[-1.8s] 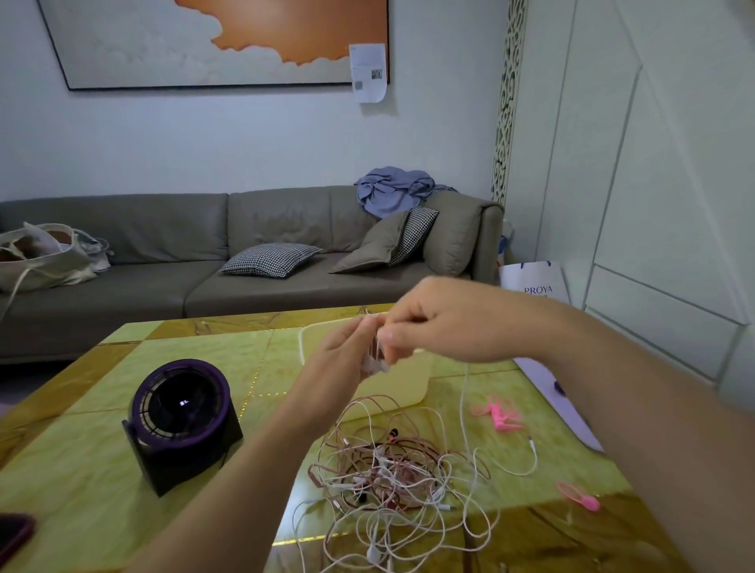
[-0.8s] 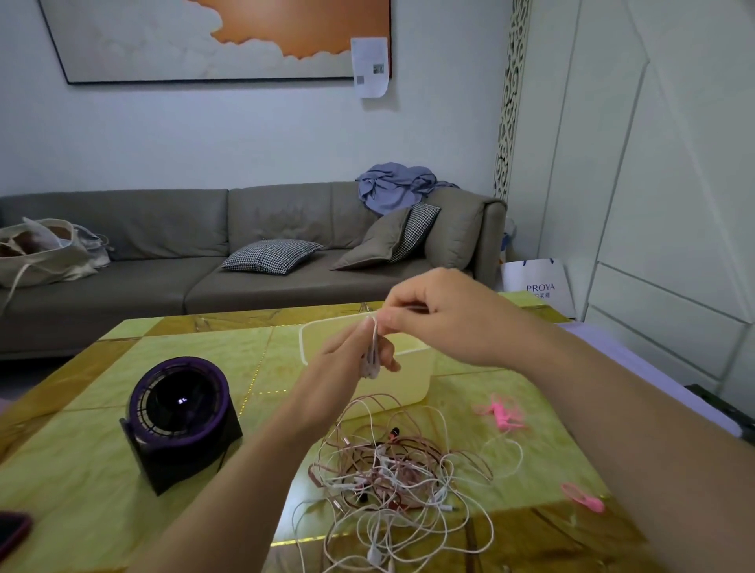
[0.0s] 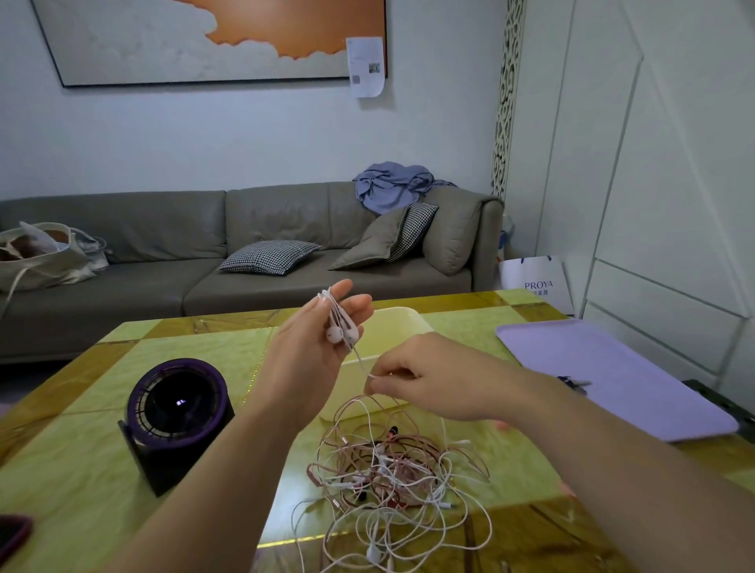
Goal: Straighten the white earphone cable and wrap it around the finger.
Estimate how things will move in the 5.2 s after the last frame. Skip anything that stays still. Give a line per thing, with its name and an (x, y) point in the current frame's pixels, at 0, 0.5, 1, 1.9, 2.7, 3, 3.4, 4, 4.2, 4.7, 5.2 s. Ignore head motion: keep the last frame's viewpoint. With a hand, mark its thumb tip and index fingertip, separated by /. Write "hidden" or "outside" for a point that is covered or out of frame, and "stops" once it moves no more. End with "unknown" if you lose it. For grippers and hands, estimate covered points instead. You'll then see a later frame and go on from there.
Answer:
white wired earphones: (341, 323) (383, 349) (393, 356) (372, 346) (370, 337) (384, 337) (390, 330) (334, 328) (339, 323) (373, 368) (371, 358)
left hand: (328, 296)/(356, 280) (376, 338)/(409, 324) (395, 320)/(429, 332) (367, 314)/(406, 329) (360, 317)/(390, 306) (375, 311)/(412, 306) (394, 329)/(418, 303) (336, 300)/(355, 282) (332, 289)/(352, 277) (377, 331)/(413, 355) (367, 324)/(376, 349)
right hand: (364, 376)/(363, 389) (369, 287)/(381, 315) (374, 269)/(384, 294) (367, 277)/(370, 300) (369, 267)/(368, 295) (364, 249)/(366, 278) (374, 245)/(370, 271) (364, 366)/(359, 381) (371, 371)/(364, 387) (367, 328)/(381, 339) (375, 329)/(374, 355)

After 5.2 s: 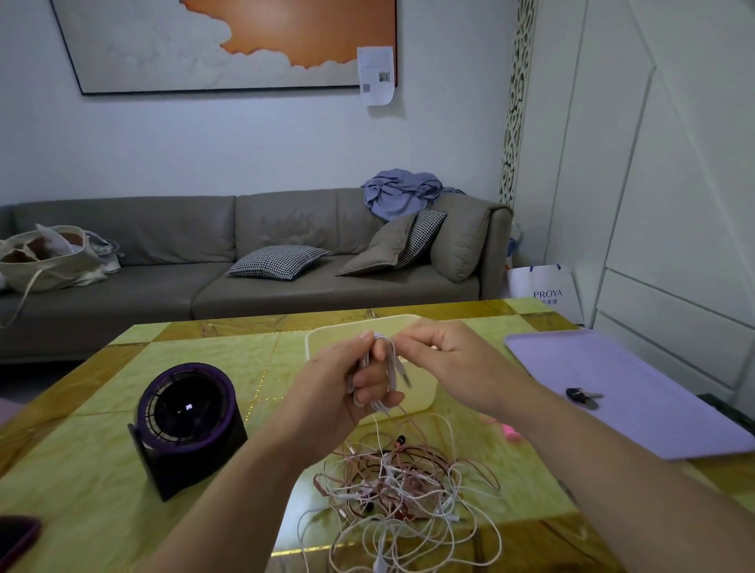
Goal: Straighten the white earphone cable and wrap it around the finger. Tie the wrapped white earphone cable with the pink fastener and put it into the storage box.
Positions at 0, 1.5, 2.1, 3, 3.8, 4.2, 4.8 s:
white wired earphones: (382, 367) (411, 354) (414, 363) (451, 388) (511, 436) (501, 436) (434, 430)
pink cable fastener: (594, 509) (594, 509) (594, 509) (594, 509) (594, 509) (599, 509) (488, 431)
left hand: (379, 333)/(388, 359) (409, 345)/(429, 350) (419, 372)/(418, 387) (451, 384)/(439, 382) (518, 441)/(523, 457) (508, 448)/(519, 469) (444, 441)/(475, 448)
right hand: (387, 338)/(384, 364) (413, 342)/(414, 352) (414, 351)/(414, 361) (458, 381)/(465, 381) (519, 426)/(522, 422) (577, 491)/(599, 513) (468, 456)/(481, 441)

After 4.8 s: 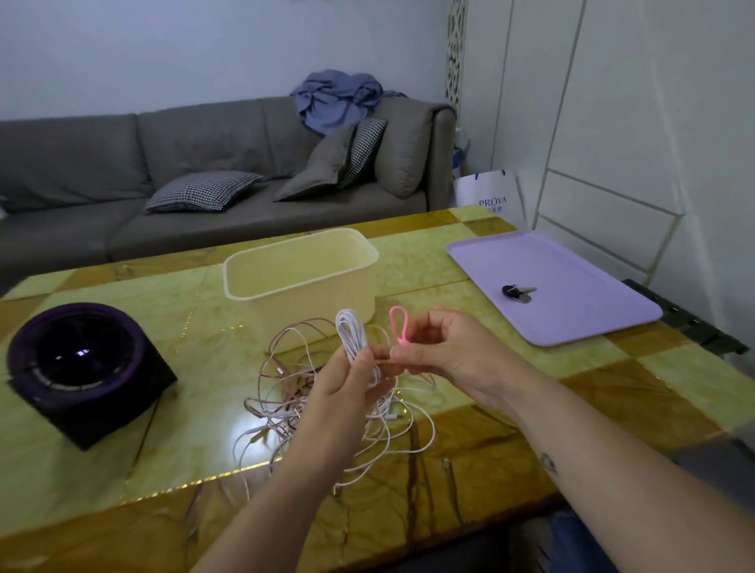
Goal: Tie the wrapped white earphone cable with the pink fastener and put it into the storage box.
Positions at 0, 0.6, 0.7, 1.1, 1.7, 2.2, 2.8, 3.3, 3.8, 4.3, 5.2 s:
white wired earphones: (353, 338) (293, 328) (278, 323) (250, 321) (240, 329) (287, 340) (291, 335) (289, 342) (291, 337) (302, 340) (300, 346)
pink cable fastener: (401, 328) (306, 330) (293, 322) (269, 315) (267, 314) (297, 292) (261, 349) (255, 346) (263, 342) (271, 342) (271, 347)
left hand: (364, 347)/(397, 349) (303, 334)/(337, 340) (291, 329)/(323, 334) (264, 326)/(291, 330) (253, 331)/(277, 339) (293, 345)/(299, 373) (301, 351)/(299, 367) (289, 335)/(299, 358) (289, 336)/(293, 369) (296, 338)/(309, 367) (289, 332)/(290, 372)
right hand: (389, 358)/(402, 342) (299, 344)/(321, 334) (288, 341)/(308, 329) (266, 333)/(283, 327) (290, 341)/(280, 329) (321, 289)/(303, 303) (282, 340)/(268, 364) (286, 341)/(258, 355) (292, 316)/(290, 308) (303, 326)/(302, 342) (315, 368)/(315, 368)

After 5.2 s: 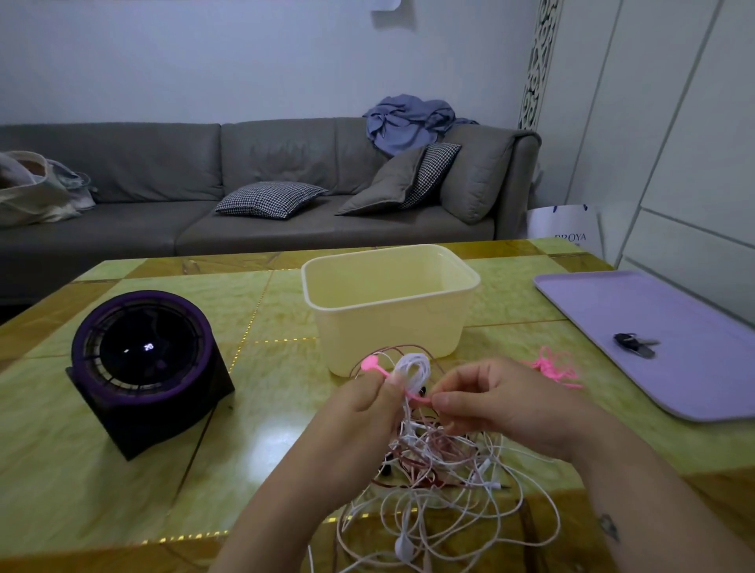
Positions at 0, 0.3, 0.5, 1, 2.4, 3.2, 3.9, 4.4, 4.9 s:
white wired earphones: (412, 379) (407, 370) (411, 374) (468, 403) (411, 364) (420, 375) (406, 391) (418, 371) (399, 352)
pink cable fastener: (392, 379) (404, 378) (408, 380) (445, 387) (409, 357) (424, 371) (418, 373) (438, 358) (414, 351)
left hand: (400, 360)/(397, 413) (393, 345)/(406, 400) (398, 360)/(395, 413) (453, 385)/(444, 409) (407, 354)/(402, 368) (418, 358)/(437, 356) (425, 364)/(447, 359) (429, 355)/(440, 350) (390, 330)/(407, 332)
right hand: (427, 411)/(424, 410) (439, 427)/(433, 428) (437, 416)/(437, 419) (438, 406)/(437, 399) (396, 364)/(400, 364) (445, 379)/(433, 363) (409, 384)/(408, 366) (418, 366)/(420, 357) (422, 362)/(415, 352)

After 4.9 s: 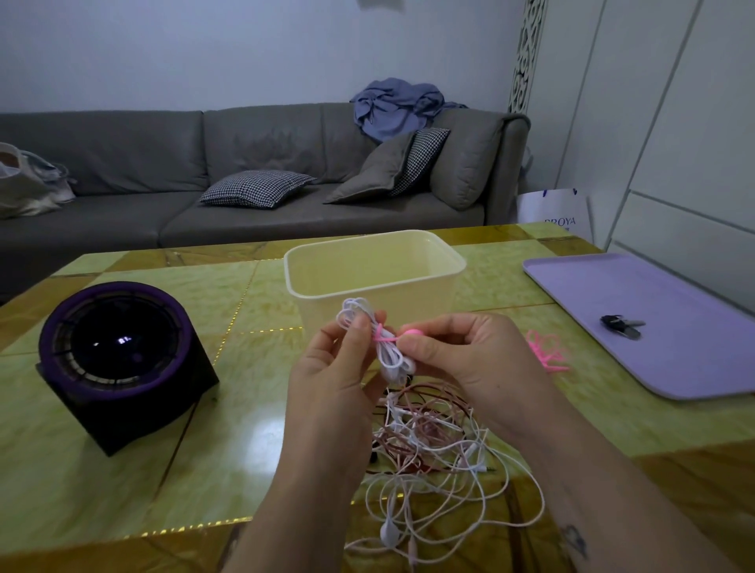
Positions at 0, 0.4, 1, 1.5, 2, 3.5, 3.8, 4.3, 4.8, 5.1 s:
white wired earphones: (377, 338) (392, 352) (391, 343) (394, 348) (392, 348) (424, 354) (413, 357) (396, 364) (395, 243) hidden
pink cable fastener: (393, 337) (412, 344) (403, 336) (408, 337) (402, 345) (426, 377) (416, 369) (401, 382) (399, 246) hidden
left hand: (368, 315)/(386, 317) (406, 345)/(408, 316) (402, 345)/(415, 334) (402, 343)/(414, 324) (396, 337)/(419, 327) (429, 361)/(450, 386) (423, 362)/(437, 380) (412, 364)/(408, 382) (359, 390)/(362, 372) (354, 413)/(360, 384)
right hand: (400, 348)/(394, 338) (398, 351)/(399, 347) (416, 341)/(401, 336) (402, 343)/(401, 311) (409, 341)/(399, 327) (407, 347)/(407, 359) (412, 344)/(412, 355) (411, 349)/(404, 352) (400, 233)/(405, 236) (397, 252)/(394, 256)

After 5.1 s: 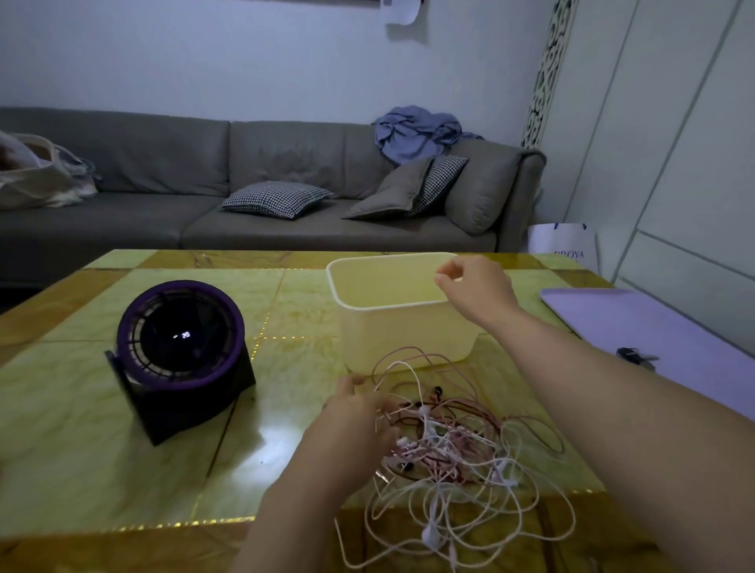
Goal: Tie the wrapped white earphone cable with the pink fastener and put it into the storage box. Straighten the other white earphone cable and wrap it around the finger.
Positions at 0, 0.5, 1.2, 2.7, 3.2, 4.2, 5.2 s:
white wired earphones with inline remote: (453, 493) (453, 493) (497, 380) (499, 349) (426, 332) (419, 349) (472, 103)
tangle of pink and red earphones: (444, 437) (444, 437) (441, 439) (448, 449) (448, 449) (448, 449) (708, 341)
left hand: (398, 421)/(402, 394) (440, 409)/(456, 410) (339, 363)/(357, 366) (485, 384)/(476, 379) (345, 288)/(380, 288) (367, 335)/(383, 334) outside/(308, 20)
right hand: (440, 273)/(435, 277) (462, 494)/(441, 468) (552, 358)/(546, 377) (534, 309)/(479, 293) (521, 332)/(498, 331) (509, 329)/(493, 328) outside/(582, 3)

